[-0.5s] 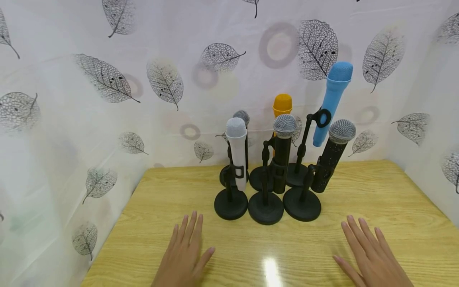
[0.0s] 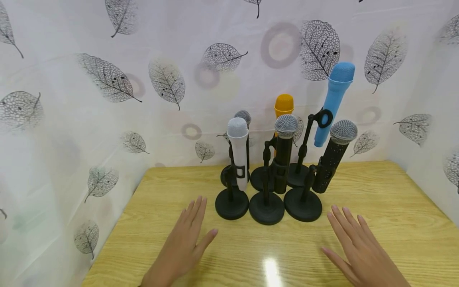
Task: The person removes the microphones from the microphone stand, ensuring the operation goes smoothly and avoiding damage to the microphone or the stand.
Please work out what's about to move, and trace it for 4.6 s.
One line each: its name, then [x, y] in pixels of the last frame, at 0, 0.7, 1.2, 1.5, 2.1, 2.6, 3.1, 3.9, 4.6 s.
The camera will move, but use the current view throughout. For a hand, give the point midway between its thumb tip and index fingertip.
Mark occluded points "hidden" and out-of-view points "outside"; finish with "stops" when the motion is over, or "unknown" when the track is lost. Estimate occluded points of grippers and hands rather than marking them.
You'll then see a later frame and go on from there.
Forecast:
white microphone: [240, 153] [240, 153] [240, 153] [240, 153] [240, 153] [239, 155] [241, 165] [251, 179] [260, 186]
black round-base microphone stand: [232, 193] [232, 193] [232, 193] [232, 193] [231, 193] [231, 195] [231, 205] [238, 220] [244, 230]
left hand: [210, 215] [217, 192] [224, 179] [227, 172] [233, 170] [233, 175] [233, 184] [242, 199] [250, 208]
right hand: [323, 233] [299, 221] [282, 213] [269, 205] [254, 188] [252, 181] [251, 179] [248, 185] [258, 196]

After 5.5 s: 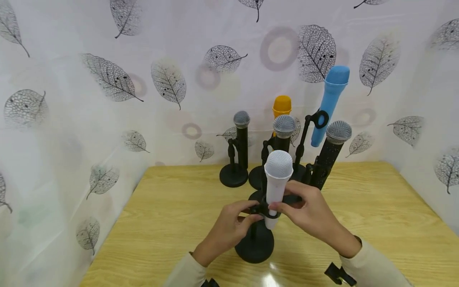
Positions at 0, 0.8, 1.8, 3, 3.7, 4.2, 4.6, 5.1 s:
white microphone: [275, 190] [280, 192] [280, 192] [281, 186] [281, 186] [283, 181] [285, 176] [288, 171]
right hand: [272, 200] [276, 202] [276, 199] [277, 197] [278, 199] [279, 196] [280, 193] [283, 187]

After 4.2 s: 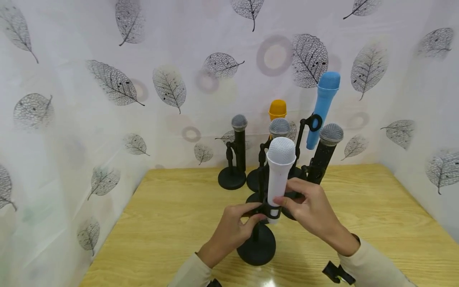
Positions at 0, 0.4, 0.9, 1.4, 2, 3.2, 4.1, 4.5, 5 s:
white microphone: [278, 180] [280, 175] [282, 169] [295, 157] [316, 153] [329, 192] [333, 221] [337, 234] [343, 240]
black round-base microphone stand: [257, 234] [256, 234] [257, 234] [257, 234] [257, 235] [246, 234] [223, 222] [215, 215] [206, 206]
left hand: [267, 212] [267, 213] [267, 212] [267, 213] [263, 219] [249, 230] [225, 218] [216, 212] [206, 201]
right hand: [274, 195] [275, 191] [278, 185] [287, 178] [303, 170] [327, 201] [335, 227] [338, 239] [343, 245]

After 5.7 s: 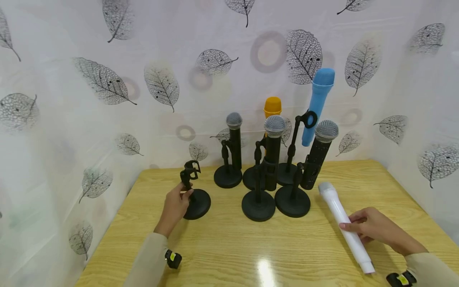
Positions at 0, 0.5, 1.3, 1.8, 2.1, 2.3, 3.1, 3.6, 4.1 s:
white microphone: [344, 224] [342, 218] [338, 216] [337, 216] [336, 211] stops
black round-base microphone stand: [192, 195] [190, 189] [188, 185] stops
left hand: [192, 188] [189, 183] [186, 179] [186, 185] [192, 189] [208, 189] [221, 160] [225, 150] [226, 151]
right hand: [343, 224] [341, 218] [338, 216] [338, 216] [340, 214] [343, 207] [318, 214] [303, 220] [297, 221]

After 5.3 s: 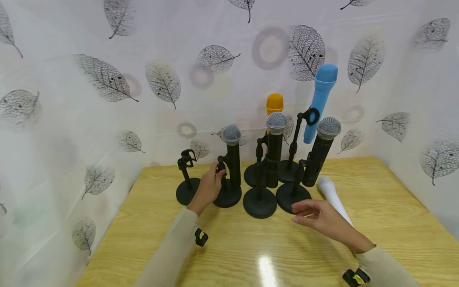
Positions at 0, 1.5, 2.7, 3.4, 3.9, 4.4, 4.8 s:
black microphone with silver grille: [234, 156] [244, 189] [271, 201] stops
black round-base microphone stand: [225, 185] [232, 219] [254, 233] stops
left hand: [224, 168] [233, 202] [258, 217] [262, 209] stops
right hand: [293, 213] [285, 204] [274, 202] [275, 204] [274, 200] stops

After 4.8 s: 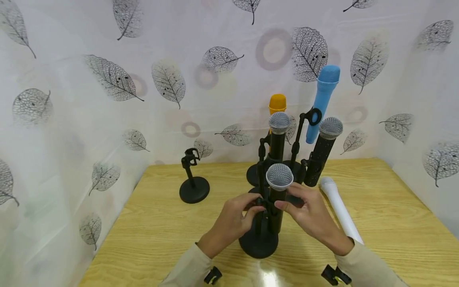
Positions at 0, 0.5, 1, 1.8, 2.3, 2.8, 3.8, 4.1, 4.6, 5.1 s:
black microphone with silver grille: [276, 199] [276, 199] [278, 195] [277, 196] [279, 194] [278, 192] [280, 189] [280, 188] [282, 183] [282, 183]

